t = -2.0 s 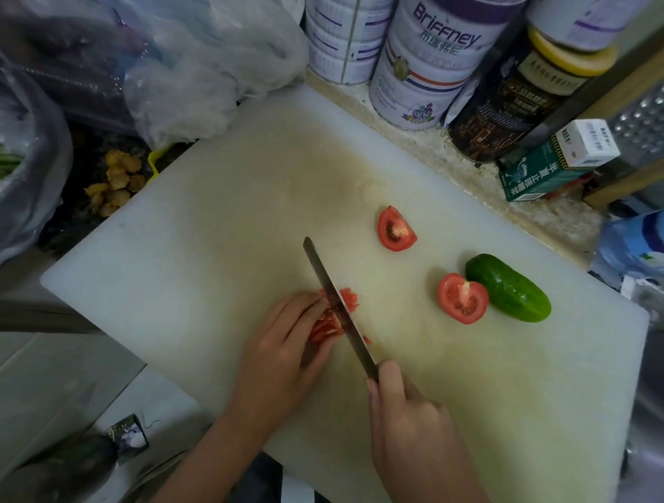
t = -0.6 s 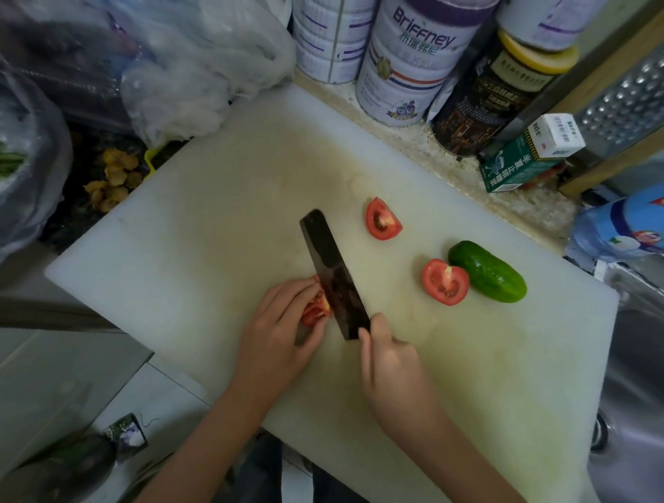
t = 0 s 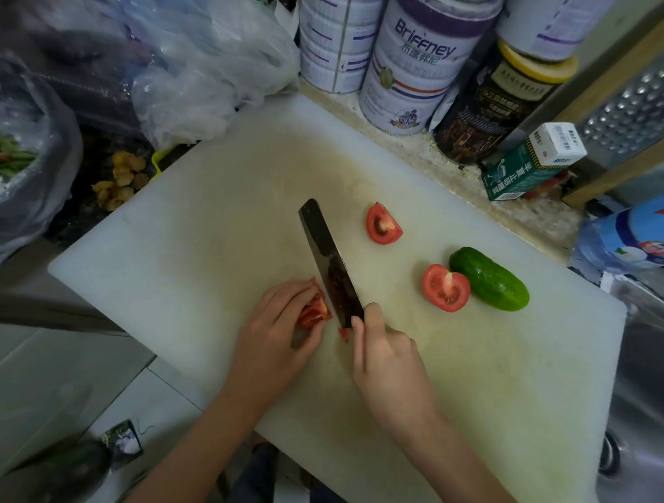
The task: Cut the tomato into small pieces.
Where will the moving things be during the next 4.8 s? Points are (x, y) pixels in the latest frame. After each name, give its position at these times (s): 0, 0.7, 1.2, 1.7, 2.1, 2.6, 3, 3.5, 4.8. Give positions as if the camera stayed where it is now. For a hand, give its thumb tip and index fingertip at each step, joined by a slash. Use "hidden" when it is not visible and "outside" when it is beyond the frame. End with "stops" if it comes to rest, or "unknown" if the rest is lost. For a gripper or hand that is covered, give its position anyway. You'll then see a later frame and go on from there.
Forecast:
kitchen knife with dark blade: (332, 265) (348, 297) (352, 282) (333, 285) (327, 286) (322, 287) (308, 283) (323, 295) (327, 287)
left hand: (322, 318)/(312, 290) (319, 323)/(312, 290) (319, 323)/(313, 288) (315, 322)/(300, 286) (316, 319)/(305, 290) (314, 316)/(310, 309) (313, 315)/(310, 303) (313, 316)/(312, 306) (311, 318)/(307, 308)
right hand: (349, 319)/(356, 330) (370, 362)/(374, 374) (374, 342)/(380, 359) (357, 349)/(363, 362) (346, 343)/(355, 350) (348, 337)/(351, 355) (338, 333)/(346, 344) (341, 344)/(353, 347) (342, 343)/(347, 343)

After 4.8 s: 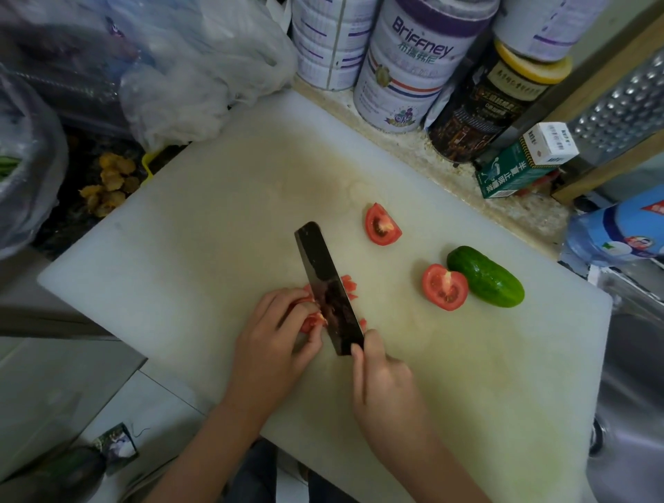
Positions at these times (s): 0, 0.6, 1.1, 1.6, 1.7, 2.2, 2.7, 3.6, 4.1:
kitchen knife with dark blade: (330, 290) (324, 286) (333, 254) (337, 275) (336, 276) (328, 277) (321, 268) (352, 330) (347, 319)
right hand: (347, 346)/(351, 345) (345, 344)/(352, 343) (353, 312)/(355, 315) (365, 332)/(371, 344) (363, 334)/(369, 344) (353, 334)/(361, 342) (344, 326)/(352, 328) (383, 397)/(394, 402) (370, 386)/(381, 405)

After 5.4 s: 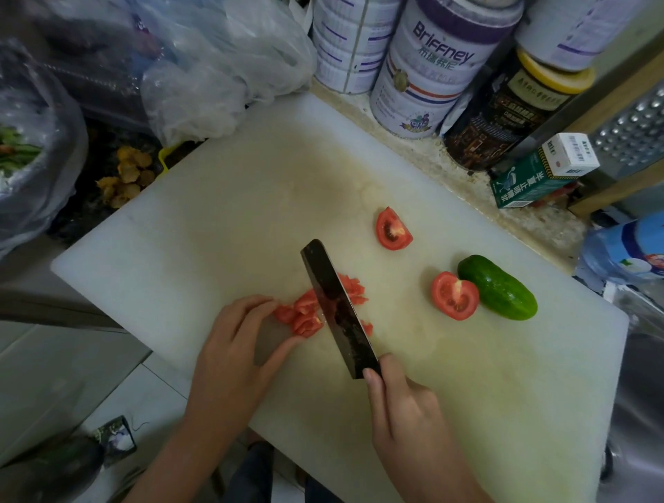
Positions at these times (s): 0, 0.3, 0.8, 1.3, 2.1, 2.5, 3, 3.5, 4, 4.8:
kitchen knife with dark blade: (340, 310) (338, 310) (335, 312) (337, 320) (345, 317) (337, 322) (337, 322) (335, 322) (327, 324) (319, 323)
sliced and diced tomato pieces: (305, 312) (304, 313) (307, 316) (306, 316) (307, 316) (304, 319) (306, 319) (306, 321) (303, 325) (309, 326)
left hand: (296, 337)/(278, 305) (282, 322)/(282, 305) (292, 323)/(297, 315) (294, 318)/(296, 301) (298, 291)/(308, 284) (297, 328)/(305, 300) (288, 334)/(302, 306) (324, 357)/(306, 311) (310, 333)/(302, 311) (310, 331)/(301, 319)
right hand: (363, 369)/(373, 380) (359, 368)/(367, 376) (357, 371)/(363, 379) (360, 384)/(367, 395) (367, 383)/(369, 388) (361, 385)/(367, 393) (362, 384)/(368, 394) (361, 384)/(364, 391) (358, 389)/(357, 396) (351, 375)/(358, 396)

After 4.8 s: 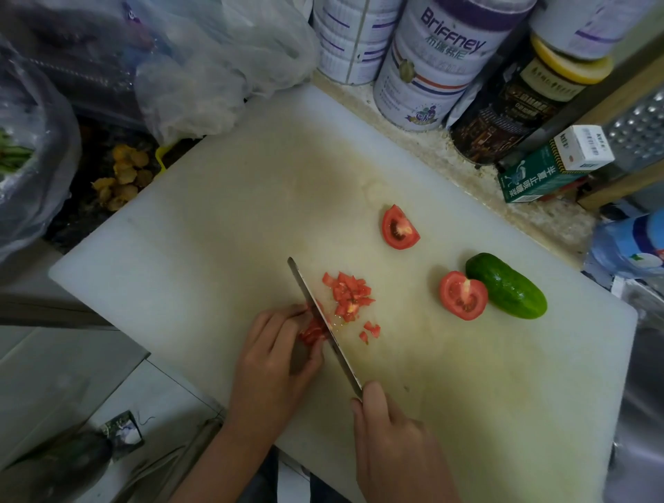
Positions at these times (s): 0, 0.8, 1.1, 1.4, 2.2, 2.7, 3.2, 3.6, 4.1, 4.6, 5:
kitchen knife with dark blade: (326, 328) (327, 330) (304, 275) (334, 324) (343, 276) (325, 292) (311, 278) (321, 288) (360, 307) (342, 297) (346, 289)
right hand: (360, 382)/(367, 401) (356, 400)/(368, 398) (333, 339)/(340, 341) (358, 390)/(365, 396) (373, 341)/(378, 347) (353, 351)/(356, 350) (339, 335)/(345, 337) (352, 342)/(356, 336) (392, 370)/(397, 377) (372, 353)/(376, 356) (375, 356)/(382, 365)

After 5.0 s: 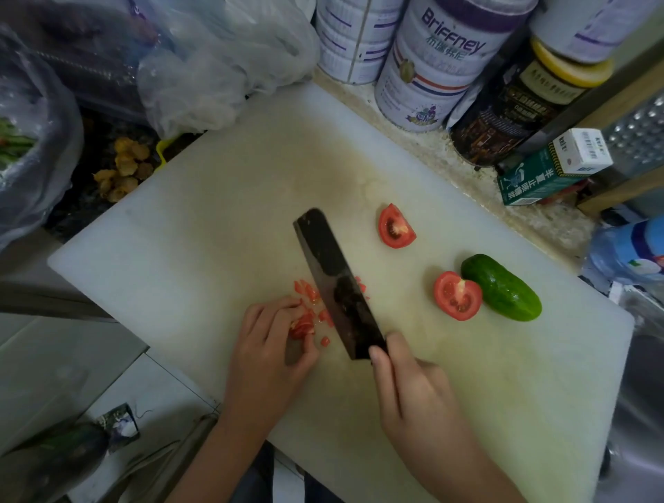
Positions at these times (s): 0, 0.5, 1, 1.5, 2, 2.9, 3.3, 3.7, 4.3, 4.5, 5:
kitchen knife with dark blade: (338, 285) (335, 294) (317, 283) (330, 302) (321, 308) (297, 308) (285, 279) (309, 311) (312, 302) (307, 282) (342, 294)
right hand: (365, 352)/(372, 361) (359, 351)/(367, 357) (346, 337)/(353, 342) (359, 370)/(364, 378) (346, 367)/(347, 379) (327, 379)/(338, 384) (319, 357)/(325, 350) (330, 378)/(340, 381) (334, 354)/(340, 367) (327, 339)/(336, 334) (356, 363)/(369, 378)

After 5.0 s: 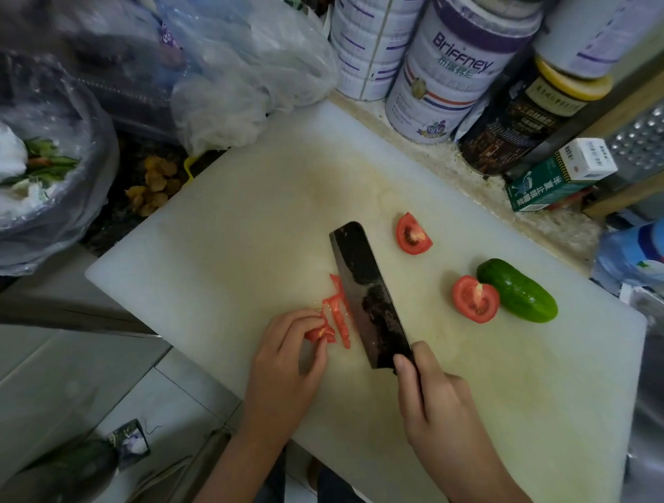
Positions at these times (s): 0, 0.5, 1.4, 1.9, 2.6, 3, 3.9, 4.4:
kitchen knife with dark blade: (370, 298) (344, 314) (328, 317) (318, 291) (327, 306) (346, 337) (327, 281) (360, 289)
right hand: (388, 364)/(401, 378) (369, 380)/(373, 387) (359, 369)/(362, 382) (342, 349)/(350, 357) (353, 356)/(360, 372) (372, 388)/(374, 407) (349, 334)/(355, 339) (391, 357)/(398, 372)

